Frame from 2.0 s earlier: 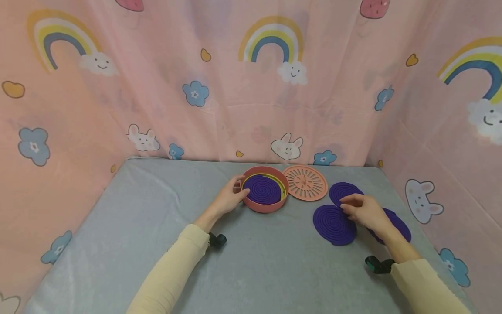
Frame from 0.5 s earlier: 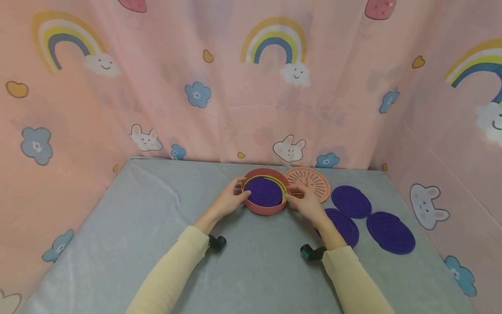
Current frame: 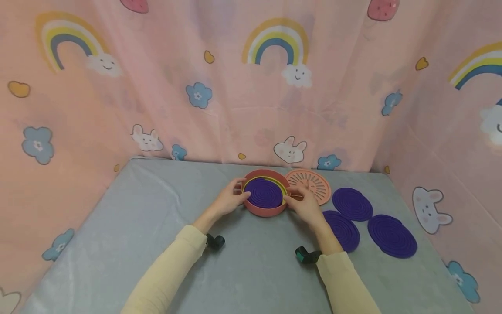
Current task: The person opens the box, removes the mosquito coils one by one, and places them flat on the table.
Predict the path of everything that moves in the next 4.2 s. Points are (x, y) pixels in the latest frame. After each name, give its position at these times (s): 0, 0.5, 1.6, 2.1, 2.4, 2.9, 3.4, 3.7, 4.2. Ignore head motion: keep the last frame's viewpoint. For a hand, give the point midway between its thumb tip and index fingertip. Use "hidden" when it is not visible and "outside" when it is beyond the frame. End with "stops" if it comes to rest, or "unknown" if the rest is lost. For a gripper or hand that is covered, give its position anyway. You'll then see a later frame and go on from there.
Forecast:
left hand: (255, 186) (257, 183) (271, 180) (274, 185) (274, 183) (270, 181) (271, 179) (273, 183) (270, 181)

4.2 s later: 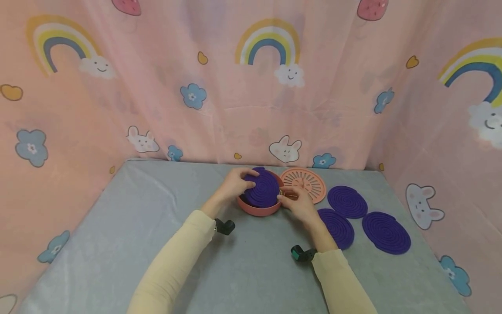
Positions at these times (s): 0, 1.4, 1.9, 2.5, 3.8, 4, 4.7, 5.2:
purple mosquito coil: (260, 188) (215, 179) (193, 184) (185, 189) stops
left hand: (265, 180) (216, 173) (194, 178) (184, 183) (209, 179) (216, 179) (245, 176) (264, 175)

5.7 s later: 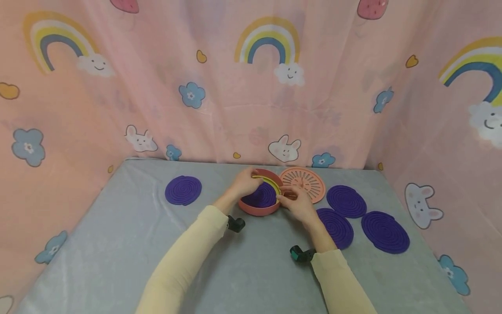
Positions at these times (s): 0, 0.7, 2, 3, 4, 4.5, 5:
purple mosquito coil: (258, 194) (260, 194) (261, 188) (241, 174) (215, 188) (216, 191) (217, 192)
left hand: (268, 175) (267, 176) (270, 179) (244, 165) (218, 180) (220, 184) (216, 183)

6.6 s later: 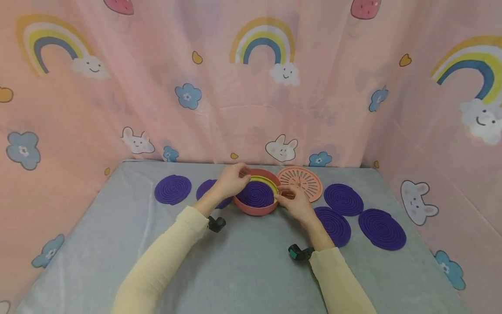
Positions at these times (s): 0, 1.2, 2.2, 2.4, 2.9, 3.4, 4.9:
purple mosquito coil: (255, 194) (255, 194) (255, 194) (255, 194) (258, 193) (256, 191) (250, 182)
left hand: (258, 173) (268, 183) (266, 182) (264, 181) (266, 177) (265, 176) (255, 173)

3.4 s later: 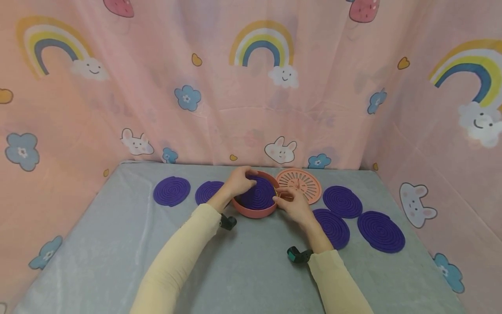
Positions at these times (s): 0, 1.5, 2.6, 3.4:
purple mosquito coil: (255, 193) (249, 184) (202, 198) hidden
left hand: (264, 178) (254, 174) (206, 190) unknown

